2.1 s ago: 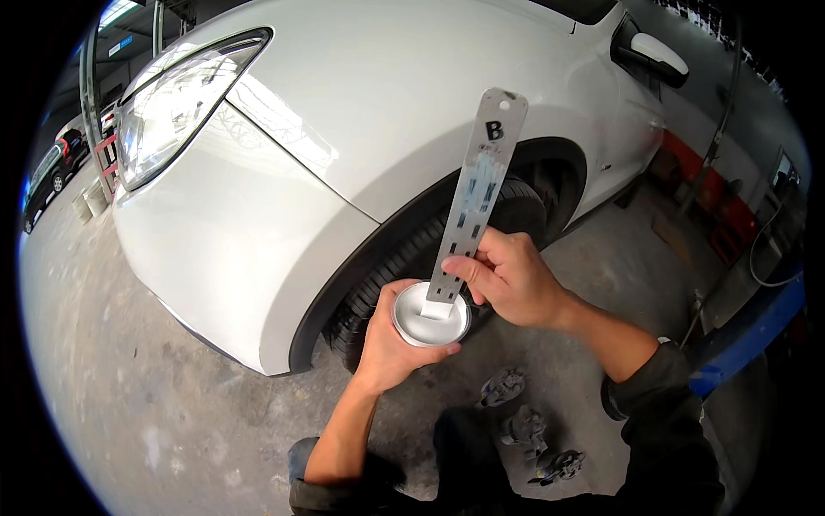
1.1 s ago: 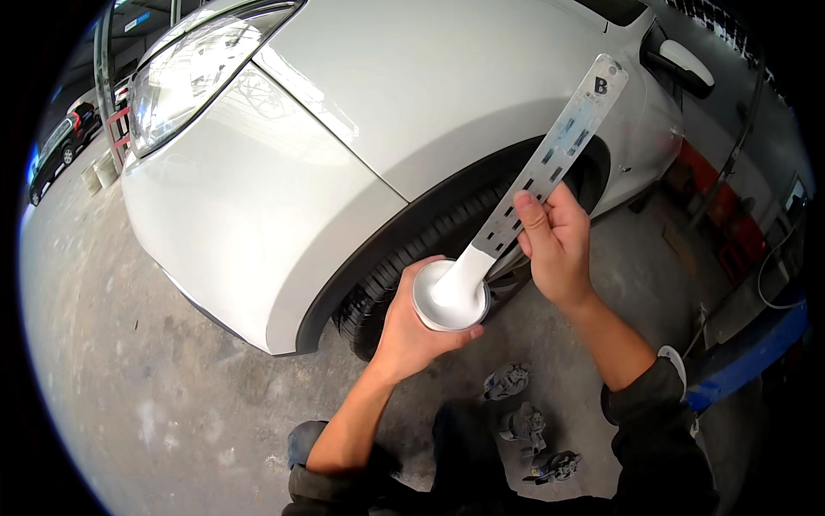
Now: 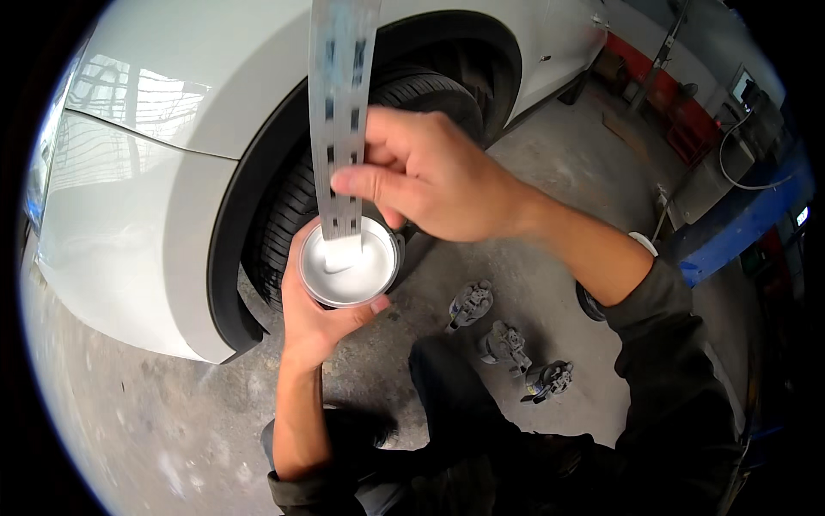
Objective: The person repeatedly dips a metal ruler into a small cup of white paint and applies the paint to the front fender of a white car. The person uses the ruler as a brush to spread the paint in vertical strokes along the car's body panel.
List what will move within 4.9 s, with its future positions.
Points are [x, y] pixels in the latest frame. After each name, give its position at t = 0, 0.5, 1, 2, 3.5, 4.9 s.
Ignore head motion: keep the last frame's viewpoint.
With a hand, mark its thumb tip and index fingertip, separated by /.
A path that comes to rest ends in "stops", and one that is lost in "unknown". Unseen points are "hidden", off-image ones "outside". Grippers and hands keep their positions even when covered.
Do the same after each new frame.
metal mixing ruler: [339, 123] [365, 104] [373, 92] [304, 115] [366, 97] [284, 22]
small cup of white paint: [349, 262] [342, 251] [344, 253] [393, 367] [321, 240] [261, 224]
left hand: [388, 301]/[333, 221] [387, 279]/[326, 218] [390, 279]/[324, 222] [384, 415]/[408, 301] [371, 259]/[294, 210] [307, 232]/[238, 200]
right hand: [334, 188]/[344, 182] [352, 132]/[368, 135] [361, 139]/[367, 134] outside/[328, 315] [327, 165]/[319, 150] outside

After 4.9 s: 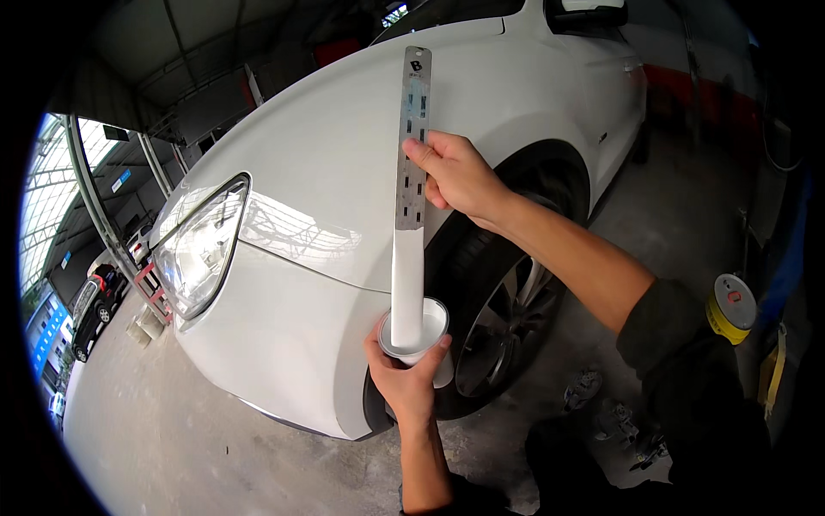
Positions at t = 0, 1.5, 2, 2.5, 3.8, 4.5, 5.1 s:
metal mixing ruler: [411, 200] [395, 184] [399, 188] [387, 243] [401, 224] [406, 183] [397, 182]
small cup of white paint: [415, 333] [403, 333] [402, 335] [408, 325] [408, 327] [402, 326] [395, 325]
left hand: [448, 337]/[395, 316] [422, 343]/[388, 318] [427, 338]/[385, 313] [437, 329]/[387, 307] [444, 327]/[381, 318] [435, 328]/[378, 318] [425, 325]/[370, 312]
right hand: [406, 140]/[419, 172] [394, 145]/[404, 170] [398, 141]/[412, 167] [382, 248]/[399, 260] [394, 226]/[416, 241] [407, 133]/[417, 157] [402, 129]/[411, 154]

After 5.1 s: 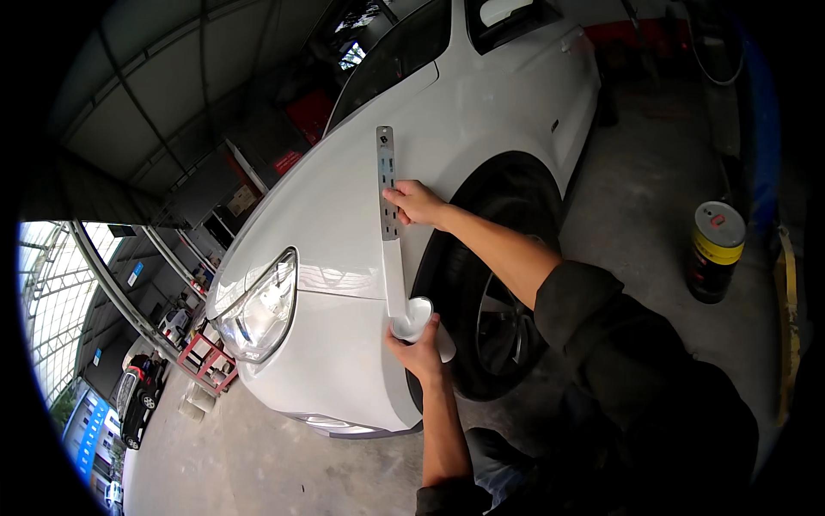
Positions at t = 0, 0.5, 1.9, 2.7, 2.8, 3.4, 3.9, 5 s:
metal mixing ruler: [391, 227] [388, 227] [400, 219] [400, 279] [408, 272] [404, 300] [422, 318] [460, 268]
small cup of white paint: [415, 322] [418, 327] [427, 306] [449, 357] [451, 355] [478, 374] [482, 392] [479, 349]
left hand: [435, 316]/[397, 319] [436, 321]/[402, 319] [449, 299]/[410, 303] [472, 370]/[435, 336] [473, 372]/[436, 337] [483, 405]/[472, 346] [480, 430]/[485, 360] [504, 358]/[463, 339]
right hand: [384, 191]/[394, 205] [380, 196]/[389, 209] [388, 192]/[403, 202] [408, 296]/[416, 293] [410, 297]/[417, 292] [436, 348]/[414, 345] [450, 356]/[446, 350] [461, 298]/[465, 294]

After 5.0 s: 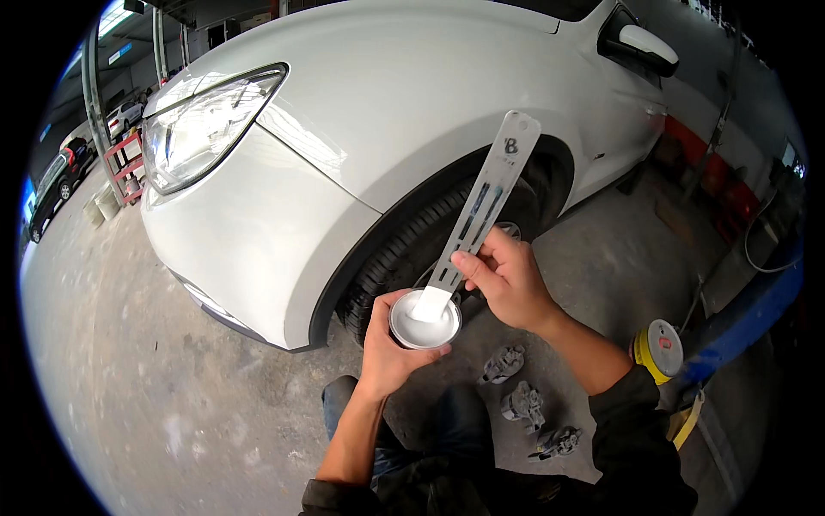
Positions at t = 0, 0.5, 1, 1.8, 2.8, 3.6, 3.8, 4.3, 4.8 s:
metal mixing ruler: [476, 222] [420, 138] [409, 166] [417, 123] [396, 113] [380, 128] [379, 137] [399, 119] [406, 105]
small cup of white paint: [425, 320] [375, 254] [388, 250] [379, 250] [364, 244] stops
left hand: [449, 348]/[412, 296] [406, 269]/[362, 233] [415, 262]/[366, 231] [407, 260]/[359, 231] [390, 248]/[344, 224] [386, 247]/[342, 222] [391, 246]/[346, 221] stops
right hand: [456, 257]/[459, 254] [412, 157]/[436, 178] [407, 174]/[423, 190] [432, 94]/[429, 113] [402, 91]/[407, 112] [373, 144]/[384, 152] [380, 153]/[393, 163] [402, 99]/[410, 117] [413, 79]/[415, 98]

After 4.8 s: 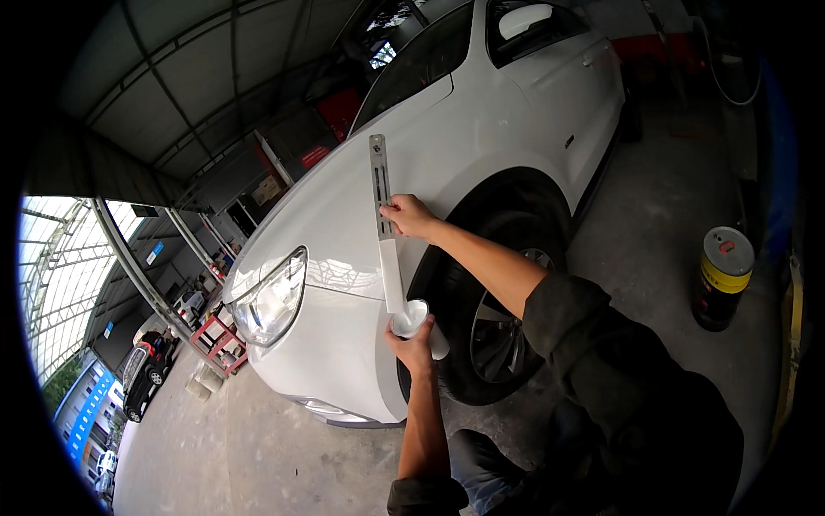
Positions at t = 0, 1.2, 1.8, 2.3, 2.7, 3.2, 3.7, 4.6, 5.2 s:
metal mixing ruler: [385, 227] [391, 249] [403, 248] [397, 245] [399, 251] [401, 252] [401, 249] [401, 235] [393, 293]
small cup of white paint: [412, 321] [418, 318] [421, 318] [416, 321] [418, 322] [420, 324] [420, 324] [424, 328] [451, 344]
left hand: [430, 318]/[396, 317] [439, 314]/[402, 315] [440, 315]/[403, 317] [437, 317]/[402, 317] [440, 319]/[402, 319] [443, 321]/[402, 321] [443, 322]/[403, 321] [447, 326]/[408, 324] [471, 356]/[440, 332]
right hand: [379, 210]/[389, 219] [390, 257]/[408, 259] [396, 245]/[416, 252] [393, 211]/[397, 222] [394, 209]/[399, 219] [394, 209]/[399, 220] [395, 209]/[400, 220] [396, 210]/[411, 222] [413, 312]/[426, 310]

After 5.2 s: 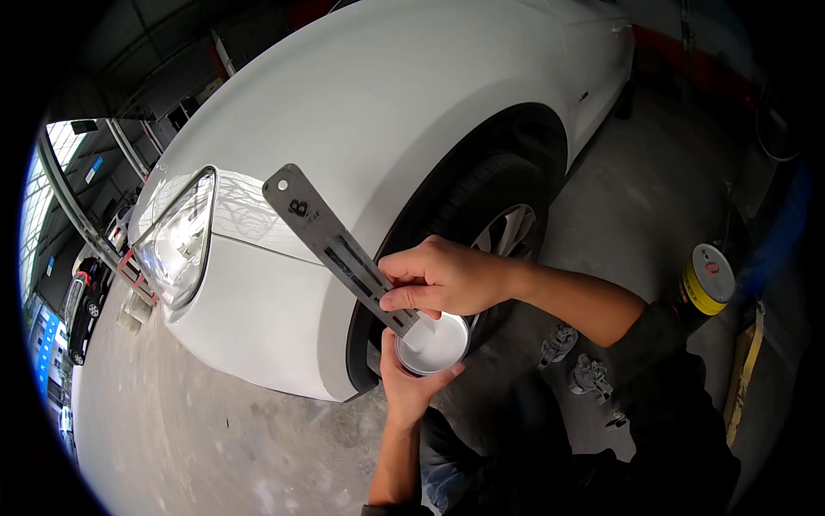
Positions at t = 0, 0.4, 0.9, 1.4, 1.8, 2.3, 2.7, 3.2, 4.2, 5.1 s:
metal mixing ruler: [355, 264] [376, 320] [333, 367] [356, 364] [421, 326] [466, 290] [472, 282] [470, 277] stops
small cup of white paint: [432, 342] [461, 387] [427, 420] [464, 416] [488, 397] [513, 385] stops
tinter can with grey pouring lid: [616, 415] [616, 415] [616, 415] [641, 404] [633, 334] [582, 355] [567, 369] [558, 368] [541, 367] [542, 373]
left hand: [462, 365]/[414, 319] [489, 416]/[432, 358] [452, 445]/[395, 385] [496, 439]/[438, 388] [515, 417]/[470, 381] [539, 406]/[493, 367] stops
right hand: [388, 304]/[409, 300] [611, 281]/[606, 282] [621, 422]/[613, 434] [663, 374]/[649, 382] [649, 349]/[670, 326] [650, 381]/[679, 286] [640, 379]/[664, 295] [637, 365]/[653, 290] [606, 384]/[642, 288] [613, 450]/[660, 290]

